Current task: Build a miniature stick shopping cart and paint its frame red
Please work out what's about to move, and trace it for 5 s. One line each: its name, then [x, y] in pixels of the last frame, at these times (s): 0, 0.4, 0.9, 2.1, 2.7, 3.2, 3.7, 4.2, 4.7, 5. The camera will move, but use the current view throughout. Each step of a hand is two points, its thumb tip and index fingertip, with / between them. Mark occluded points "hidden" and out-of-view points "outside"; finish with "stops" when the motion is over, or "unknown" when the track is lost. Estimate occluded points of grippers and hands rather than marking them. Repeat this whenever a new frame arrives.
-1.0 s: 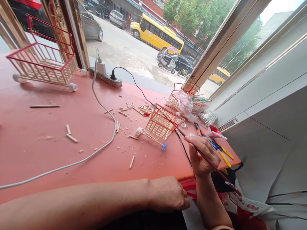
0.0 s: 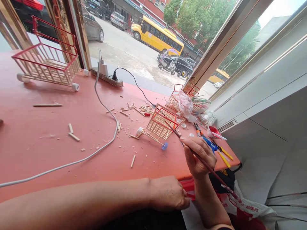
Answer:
long red-handled paintbrush: [202, 161] [188, 146] [190, 149] [182, 144] [187, 143] [186, 145] [186, 140] [183, 138] [189, 145] [187, 142]
right hand: [187, 144]/[181, 141] [176, 133]/[170, 130] [178, 136]/[173, 134] [167, 131]/[162, 131] [171, 129]/[165, 128] [169, 130]/[163, 129] [170, 126]/[164, 124] [170, 125]/[163, 123] [174, 128]/[167, 125] [173, 127]/[167, 123]

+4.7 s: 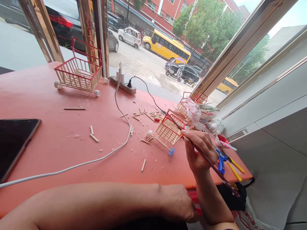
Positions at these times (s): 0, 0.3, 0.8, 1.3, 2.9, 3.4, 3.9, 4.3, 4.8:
long red-handled paintbrush: [201, 153] [200, 151] [198, 149] [196, 150] [218, 163] [195, 154] [207, 166] [192, 150] [194, 152]
right hand: [186, 136]/[180, 133] [185, 135]/[180, 131] [182, 133]/[177, 131] [182, 135]/[177, 133] [201, 146]/[201, 141] [185, 141]/[182, 136] [192, 147]/[190, 142] [183, 138]/[179, 134] [185, 140]/[181, 134]

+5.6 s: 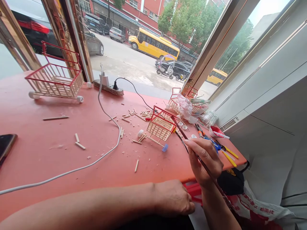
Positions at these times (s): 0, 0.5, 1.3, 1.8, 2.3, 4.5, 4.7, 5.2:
long red-handled paintbrush: [202, 163] [211, 167] [208, 165] [214, 164] [213, 164] [221, 168] [221, 164] [253, 136]
right hand: [190, 145]/[185, 141] [196, 149]/[194, 144] [195, 151]/[192, 146] [197, 148]/[196, 143] [197, 146]/[195, 142] [202, 148]/[198, 145] [202, 147]/[198, 144] [241, 131]/[234, 132]

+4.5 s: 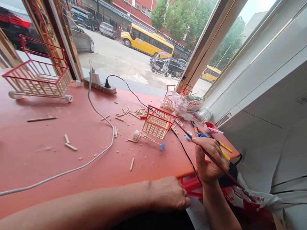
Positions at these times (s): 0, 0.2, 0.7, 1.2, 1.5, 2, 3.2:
long red-handled paintbrush: [213, 160] [214, 157] [245, 130] [225, 122] [229, 125] [232, 128] [235, 130]
right hand: [196, 143]/[192, 140] [196, 142]/[192, 139] [233, 125]/[227, 127] [219, 124]/[216, 126] [223, 125]/[218, 128] [226, 127]/[221, 130] [227, 128]/[223, 129]

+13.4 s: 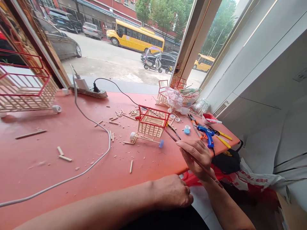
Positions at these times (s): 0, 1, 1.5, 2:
long red-handled paintbrush: [194, 159] [199, 156] [202, 153] [198, 152]
right hand: [183, 148]/[177, 145] [186, 145]/[179, 140] [186, 142]/[181, 142] [182, 142]/[177, 142]

